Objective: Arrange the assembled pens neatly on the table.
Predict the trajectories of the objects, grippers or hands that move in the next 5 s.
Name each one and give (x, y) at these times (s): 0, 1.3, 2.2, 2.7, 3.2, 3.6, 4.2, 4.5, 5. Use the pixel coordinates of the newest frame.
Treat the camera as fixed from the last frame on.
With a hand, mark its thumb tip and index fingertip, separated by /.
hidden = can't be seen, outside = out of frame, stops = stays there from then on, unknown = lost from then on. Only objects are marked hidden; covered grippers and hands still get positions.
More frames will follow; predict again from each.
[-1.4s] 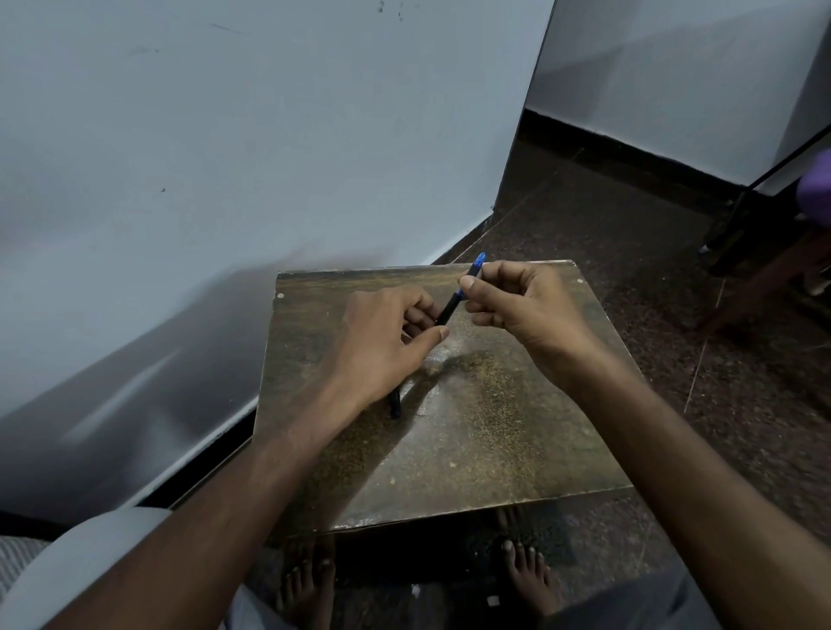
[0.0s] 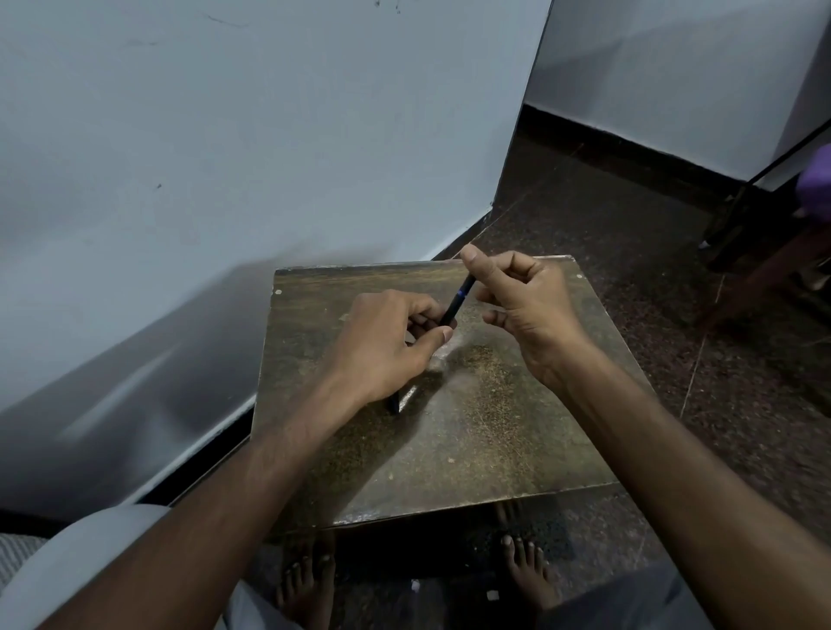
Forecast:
black pen with blue tip: (451, 310) (448, 312) (447, 318) (397, 292) (426, 310) (444, 318) (439, 313) (441, 309) (453, 316)
black and blue pen cap: hidden hidden hidden hidden (475, 262) (490, 241) (460, 281) (454, 260) (457, 270)
left hand: (449, 329)/(452, 322) (451, 327)/(456, 322) (454, 329)/(447, 330) (403, 301)/(397, 284) (433, 313)/(427, 314) (447, 331)/(443, 328) (445, 319)/(445, 328) (449, 310)/(451, 314) (395, 300)/(379, 320)
right hand: (470, 253)/(474, 274) (470, 256)/(452, 257) (465, 250)/(456, 257) (412, 330)/(419, 327) (471, 263)/(469, 257) (487, 242)/(498, 224) (460, 266)/(472, 269) (448, 271)/(457, 247) (451, 289)/(457, 287)

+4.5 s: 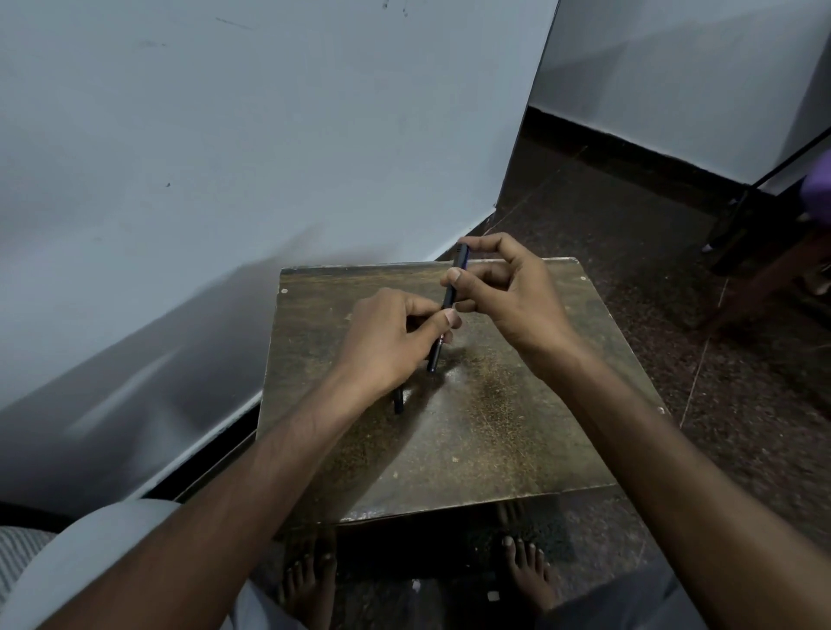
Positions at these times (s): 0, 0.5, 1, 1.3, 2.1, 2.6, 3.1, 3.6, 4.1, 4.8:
black pen with blue tip: (447, 309) (458, 316) (441, 349) (437, 351) stops
black capped pen with blue clip: (399, 399) (399, 399) (400, 359) (394, 358) (397, 356) (399, 356) (403, 355) (410, 340) (410, 352) (422, 356)
black and blue pen cap: (460, 261) (462, 271) (438, 306) (431, 311) (426, 316) (428, 316) stops
left hand: (454, 311)/(456, 314) (400, 300)/(385, 320) (414, 340)/(387, 357) (400, 340)/(385, 356) (407, 337)/(390, 357) (410, 332)/(391, 355) (403, 331)/(387, 355) (411, 318)/(402, 331) (419, 329)/(402, 349) (417, 324)/(404, 341)
right hand: (454, 272)/(462, 248) (456, 290)/(462, 288) (434, 325)/(444, 316) (429, 329)/(441, 320) (421, 330)/(435, 321) (424, 330)/(437, 319) (426, 328)/(439, 315) (440, 295)/(446, 304) (442, 313)/(445, 320) (450, 312)/(453, 316)

